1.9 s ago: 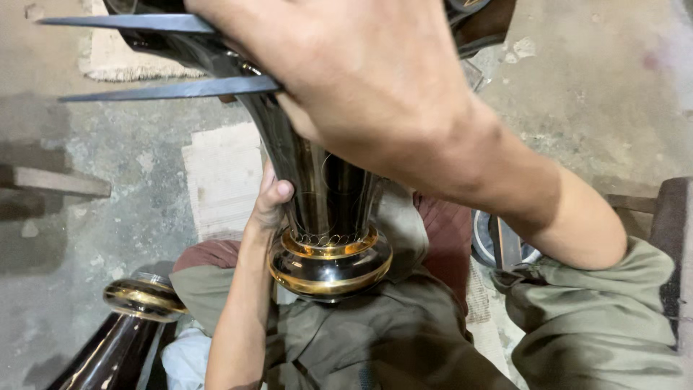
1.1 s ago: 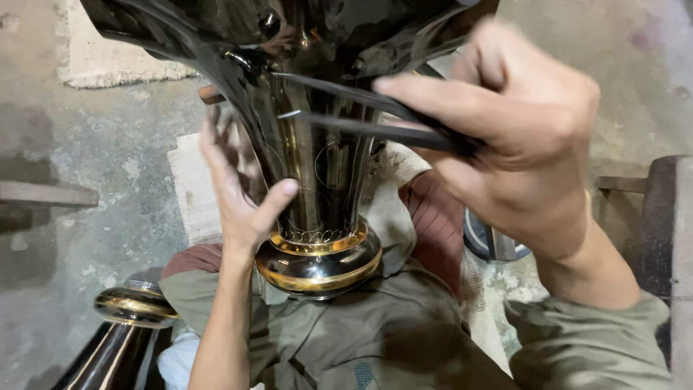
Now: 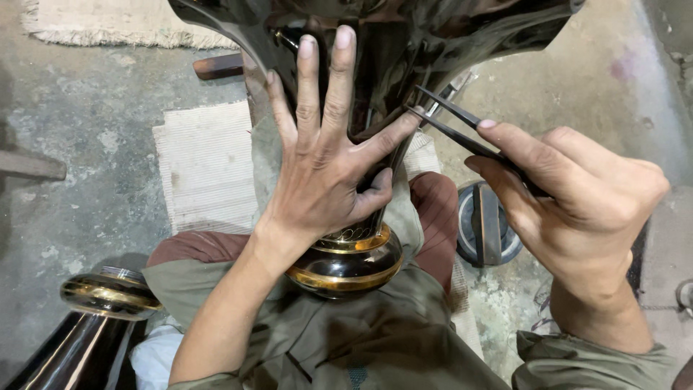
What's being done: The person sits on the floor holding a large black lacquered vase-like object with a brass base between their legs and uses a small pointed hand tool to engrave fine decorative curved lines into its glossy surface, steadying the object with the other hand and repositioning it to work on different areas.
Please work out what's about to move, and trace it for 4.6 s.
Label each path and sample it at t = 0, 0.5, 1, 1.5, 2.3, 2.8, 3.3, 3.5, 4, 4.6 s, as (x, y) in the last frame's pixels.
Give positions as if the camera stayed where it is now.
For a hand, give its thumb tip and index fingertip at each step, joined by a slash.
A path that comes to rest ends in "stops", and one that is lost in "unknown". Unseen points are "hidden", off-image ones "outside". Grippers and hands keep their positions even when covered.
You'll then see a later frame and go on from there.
black lacquered vase with brass base: (366, 97) (367, 96) (363, 96) (367, 95) (367, 98) (375, 94) (373, 98) (371, 100) (365, 104) (361, 111)
metal divider compass: (476, 135) (467, 133) (461, 132) (465, 132) (430, 129) (451, 142) (448, 143) (444, 146) (442, 150) (444, 135)
left hand: (386, 170)/(418, 120) (383, 174)/(415, 121) (380, 171)/(415, 120) (384, 169)/(417, 117) (386, 166)/(425, 113) (389, 161)/(411, 126) (398, 165)/(416, 137) (399, 167)/(416, 138) (389, 186)/(400, 155) (379, 187)/(392, 152)
right hand: (476, 157)/(490, 119) (469, 160)/(481, 119) (466, 156)/(476, 121) (465, 152)/(475, 120) (453, 161)/(448, 130) (463, 165)/(438, 121) (452, 154)/(426, 119) (437, 153)/(417, 123) (470, 169)/(433, 140) (471, 160)/(451, 137)

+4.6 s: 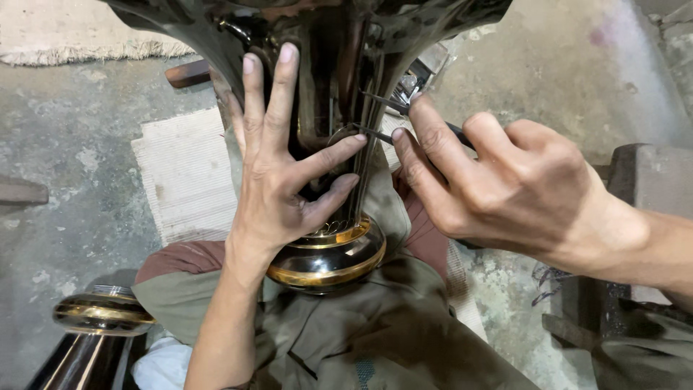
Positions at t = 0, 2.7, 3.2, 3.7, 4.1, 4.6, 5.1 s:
black lacquered vase with brass base: (325, 103) (279, 98) (304, 157) (287, 105) (292, 103) (289, 102) (280, 95)
metal divider compass: (405, 119) hidden (161, 10) (388, 14) (428, 1) (439, 91) (369, 122)
left hand: (353, 179)/(360, 142) (256, 171)/(265, 132) (241, 163)/(295, 142) (258, 167)/(299, 133) (270, 174)/(285, 117) (282, 178)/(208, 104) (323, 152)/(321, 100)

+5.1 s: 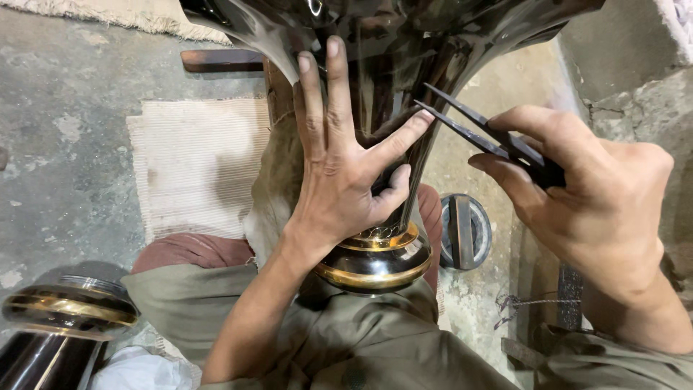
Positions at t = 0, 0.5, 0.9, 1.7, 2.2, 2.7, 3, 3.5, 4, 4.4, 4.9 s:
metal divider compass: (496, 141) (479, 134) (473, 133) (499, 216) (417, 299) (440, 303) (441, 300) (443, 296) (447, 286) (503, 195) (499, 141)
left hand: (404, 161)/(430, 115) (407, 165)/(431, 109) (402, 168)/(425, 109) (364, 231)/(356, 151) (320, 288)/(346, 332) (377, 281)/(375, 338) (382, 279)/(378, 335) (390, 274)/(385, 329) (400, 265)/(394, 315) (453, 191)/(430, 154) (410, 170)/(426, 129)
right hand: (477, 161)/(506, 121) (470, 160)/(487, 121) (471, 158)/(484, 120) (477, 208)/(469, 198) (379, 300)/(387, 285) (404, 306)/(404, 289) (402, 301)/(405, 288) (402, 299)/(406, 284) (410, 291)/(409, 276) (487, 194)/(499, 174) (488, 155)/(512, 119)

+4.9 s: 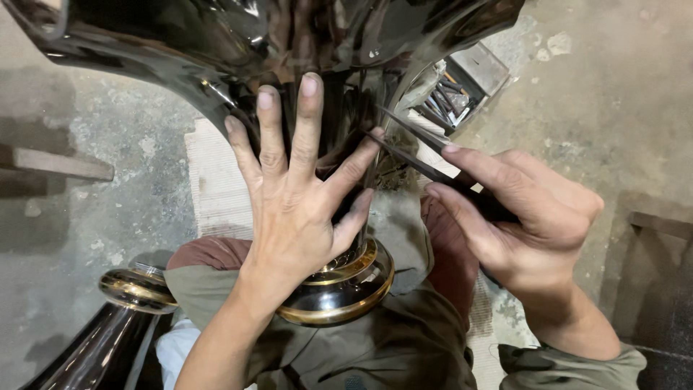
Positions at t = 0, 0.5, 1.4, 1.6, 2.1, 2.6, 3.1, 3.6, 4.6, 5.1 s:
black lacquered vase with brass base: (330, 119) (330, 122) (330, 125) (334, 124) (309, 112) (300, 130) (307, 130) (310, 133) (295, 115) (303, 102)
metal divider compass: (446, 168) (441, 166) (432, 167) (403, 159) (373, 165) (399, 169) (397, 172) (404, 169) (425, 182) (428, 174)
left hand: (370, 193)/(378, 148) (369, 195)/(376, 148) (368, 194)/(374, 150) (368, 192)/(379, 142) (370, 197)/(374, 156) (348, 186)/(320, 167) (346, 188)/(321, 161) (349, 193)/(324, 163) (387, 184)/(409, 108) (376, 164)/(408, 124)
right hand: (439, 183)/(456, 141) (438, 176)/(454, 142) (436, 182)/(441, 149) (435, 190)/(428, 160) (412, 209)/(391, 154) (417, 207)/(390, 161) (432, 208)/(389, 171) (430, 194)/(412, 176) (442, 186)/(434, 174) (447, 190)/(429, 168)

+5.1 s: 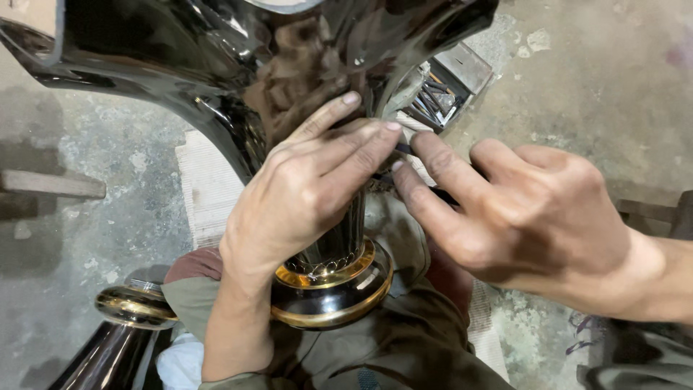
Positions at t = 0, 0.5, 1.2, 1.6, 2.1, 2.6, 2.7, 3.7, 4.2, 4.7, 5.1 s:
black lacquered vase with brass base: (292, 108) (288, 107) (290, 107) (290, 109) (290, 110) (290, 110) (290, 110) (285, 87) stops
metal divider compass: (417, 171) (412, 161) (412, 162) (407, 158) (403, 161) (405, 160) (405, 160) (402, 161) stops
left hand: (367, 165)/(395, 124) (366, 162)/(402, 125) (364, 162)/(400, 123) (361, 159)/(397, 120) (360, 162)/(394, 120) (359, 169)/(399, 123) (359, 170)/(400, 124) (345, 157)/(351, 100) (345, 157)/(344, 97) (337, 165)/(348, 99) (339, 163)/(349, 101)
right hand: (436, 186)/(418, 165) (435, 187)/(422, 164) (430, 184)/(421, 164) (428, 173)/(422, 160) (421, 175)/(415, 158) (426, 184)/(417, 161) (427, 183)/(418, 161) (420, 179)/(415, 168) (418, 179)/(415, 168) stops

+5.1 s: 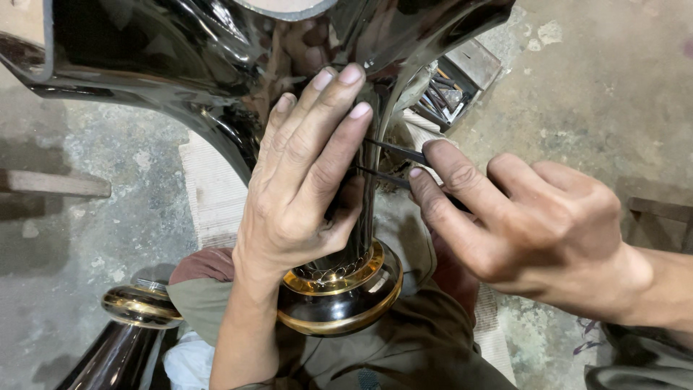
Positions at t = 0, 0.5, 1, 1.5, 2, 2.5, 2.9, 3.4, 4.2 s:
black lacquered vase with brass base: (292, 92) (292, 92) (310, 137) (305, 138) (306, 142) (301, 146) stops
metal divider compass: (412, 167) (415, 165) (410, 156) (385, 167) (363, 167) (362, 165) (358, 158) (401, 157) (366, 174)
left hand: (348, 169)/(361, 106) (352, 171)/(362, 105) (289, 172)/(239, 145) (322, 178)/(256, 152) (338, 178)/(274, 148) (354, 208)/(201, 152) (354, 229)/(196, 142) (350, 221)/(200, 149) (351, 229)/(202, 152)
right hand: (429, 189)/(435, 182) (441, 178)/(442, 174) (422, 198)/(405, 156) (410, 188)/(412, 157) (416, 209)/(391, 156) (407, 195)/(394, 158) (408, 198)/(390, 144) (450, 200)/(385, 141) (404, 201)/(388, 157)

